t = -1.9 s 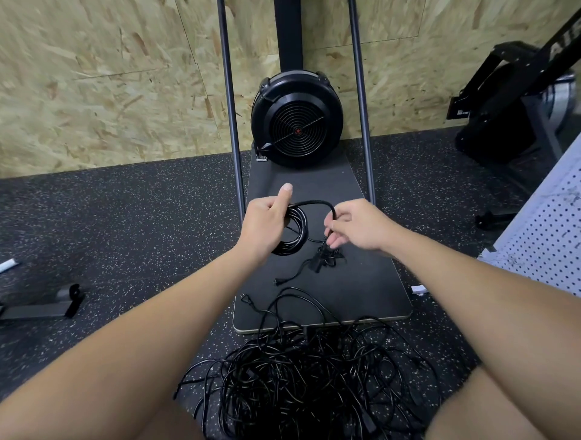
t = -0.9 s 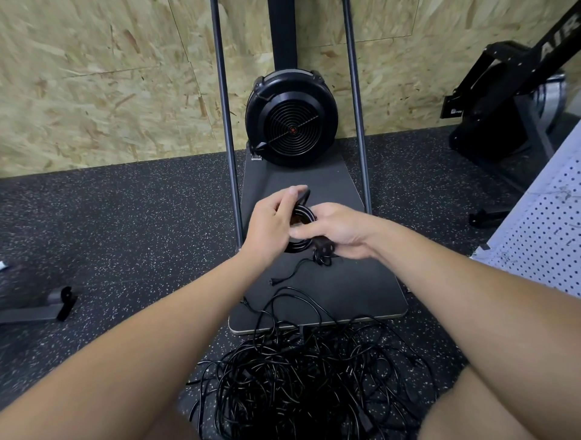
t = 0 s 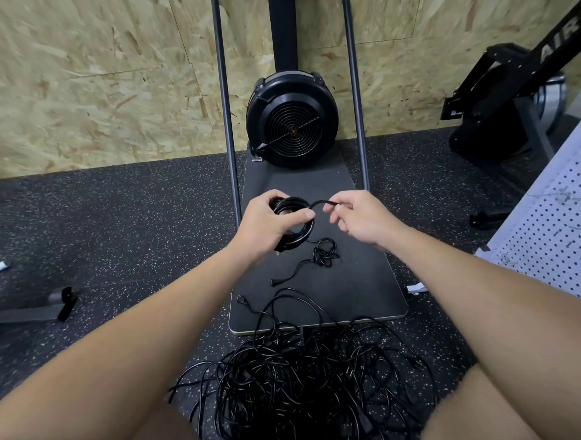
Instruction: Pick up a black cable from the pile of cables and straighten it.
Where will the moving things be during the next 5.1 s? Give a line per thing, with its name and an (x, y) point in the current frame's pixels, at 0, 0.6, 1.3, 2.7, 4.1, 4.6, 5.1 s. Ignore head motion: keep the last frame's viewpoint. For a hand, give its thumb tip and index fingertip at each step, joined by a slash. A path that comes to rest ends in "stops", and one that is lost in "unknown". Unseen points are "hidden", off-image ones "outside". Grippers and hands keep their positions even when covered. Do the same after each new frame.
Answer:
coiled black power cable: (292, 223) (303, 223) (304, 227) (311, 230) (317, 222) (386, 228) (436, 297)
left hand: (314, 211)/(296, 212) (313, 198)/(303, 214) (313, 212)/(303, 211) (311, 233)/(314, 208) (309, 213)/(307, 214) (371, 222)/(381, 213) (426, 294)/(426, 289)
right hand: (343, 206)/(328, 214) (321, 211)/(319, 224) (316, 213)/(313, 216) (325, 234)/(317, 214) (337, 214)/(319, 211) (400, 223)/(391, 215) (451, 296)/(449, 290)

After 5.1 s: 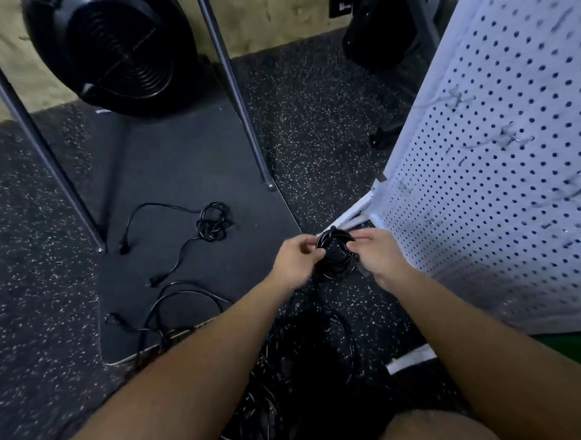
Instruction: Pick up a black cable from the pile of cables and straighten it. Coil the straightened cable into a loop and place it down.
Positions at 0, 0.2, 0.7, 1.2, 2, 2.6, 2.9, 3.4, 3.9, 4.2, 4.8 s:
coiled black power cable: (336, 252) (341, 255) (339, 256) (330, 266) stops
knotted black power cable: (211, 223) (211, 223) (211, 223) (211, 223) (204, 241) (73, 218) (61, 254) (23, 238) (56, 238) (56, 258) (40, 295)
left hand: (325, 253)/(324, 246) (326, 258)/(330, 249) (306, 262)/(312, 253) (199, 273)/(205, 264) (193, 255)/(179, 235) (3, 229)/(12, 209) outside/(22, 242) outside outside/(0, 258) (7, 260)/(17, 274) outside
right hand: (351, 247)/(349, 240) (352, 247)/(354, 241) (343, 252)/(343, 238) (221, 259)/(219, 244) (212, 248)/(207, 240) (51, 185)/(26, 193) (10, 219)/outside (66, 247)/(42, 228) (8, 212)/(34, 226) outside/(19, 230) outside

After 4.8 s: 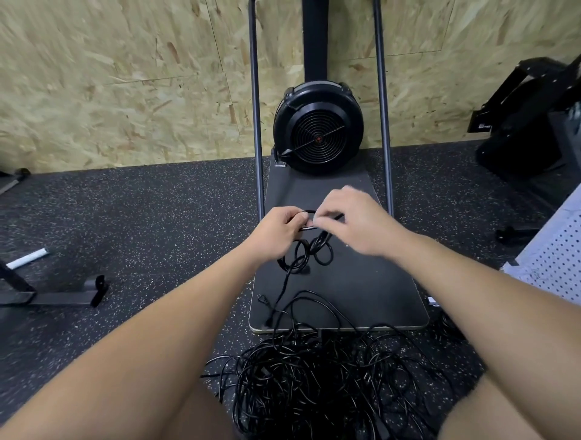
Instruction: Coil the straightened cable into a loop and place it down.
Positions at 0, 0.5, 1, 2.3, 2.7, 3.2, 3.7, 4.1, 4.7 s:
knotted black power cable: (307, 249) (313, 249) (307, 254) (323, 247) (332, 246) (326, 244) (329, 249) (332, 241) (324, 258)
left hand: (306, 214)/(303, 232) (298, 220)/(304, 235) (303, 226)/(311, 239) (307, 209)/(311, 223) (343, 234)/(322, 216) (308, 215)/(311, 217) (310, 216)/(318, 225) (304, 209)/(312, 219) (303, 216)/(307, 231)
right hand: (316, 223)/(316, 225) (357, 184)/(347, 187) (321, 230)/(312, 231) (327, 239)/(324, 222) (342, 231)/(328, 223) (327, 234)/(321, 211) (327, 224)/(343, 221) (337, 190)/(339, 193) (328, 223)/(324, 225)

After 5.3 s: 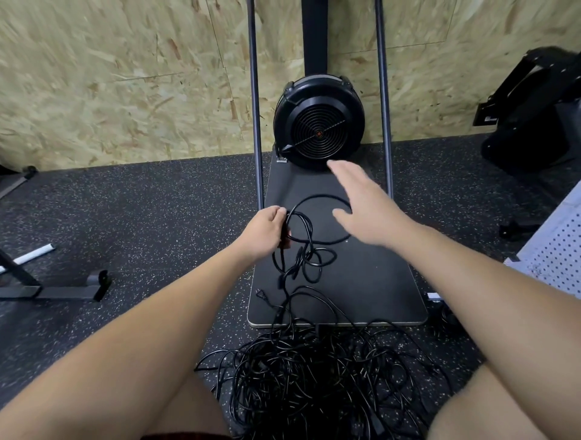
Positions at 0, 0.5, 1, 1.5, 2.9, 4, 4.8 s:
knotted black power cable: (306, 245) (315, 267) (299, 242) (283, 247) (329, 242) (306, 237) (296, 230)
left hand: (282, 208)/(286, 224) (299, 215)/(301, 231) (273, 207)/(280, 222) (255, 213)/(264, 224) (329, 245)/(316, 245) (300, 225)/(306, 231) (278, 218)/(285, 228)
right hand: (336, 209)/(330, 167) (309, 226)/(312, 224) (359, 176)/(353, 180) (389, 182)/(378, 177) (345, 192)/(337, 211) (316, 228)/(308, 215) (340, 187)/(331, 197)

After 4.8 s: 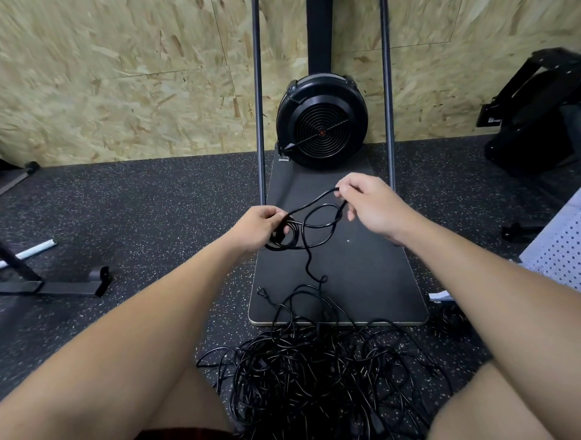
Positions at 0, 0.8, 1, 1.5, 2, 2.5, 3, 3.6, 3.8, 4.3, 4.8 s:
knotted black power cable: (300, 229) (299, 234) (300, 229) (300, 220) (328, 228) (331, 241) (324, 236) (350, 243) (344, 236) (339, 243) (346, 225)
left hand: (281, 216)/(288, 227) (275, 219)/(282, 227) (276, 212)/(285, 219) (272, 202)/(284, 204) (318, 212)/(329, 212) (324, 221)/(322, 231) (287, 193)/(290, 196) (297, 226)/(294, 204) (347, 239)/(336, 233) (313, 234)/(308, 233) (321, 242)/(328, 247)
right hand: (344, 185)/(335, 196) (351, 186)/(345, 196) (361, 203)/(361, 221) (369, 229)/(365, 241) (338, 204)/(360, 236) (335, 215)/(338, 223) (343, 203)/(339, 209) (353, 178)/(343, 179) (349, 172)/(336, 173) (348, 170)/(332, 176) (360, 200)/(367, 208)

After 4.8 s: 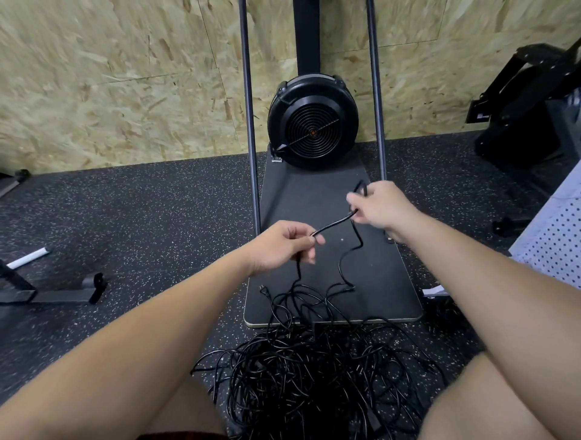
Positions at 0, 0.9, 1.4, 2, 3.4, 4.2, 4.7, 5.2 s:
knotted black power cable: (336, 224) (324, 244) (329, 236) (333, 237) (336, 223) (297, 242) (329, 229) (311, 223)
left hand: (311, 242)/(318, 247) (296, 267)/(290, 277) (291, 246)/(283, 259) (288, 219)/(293, 224) (304, 211)/(304, 224) (301, 210)/(313, 224) (321, 230)/(314, 241) (297, 210)/(298, 221)
right hand: (348, 199)/(357, 206) (334, 242)/(329, 239) (348, 239)/(349, 248) (359, 253)/(365, 266) (349, 256)/(352, 249) (310, 256)/(302, 257) (333, 225)/(326, 213) (347, 274)/(346, 268)

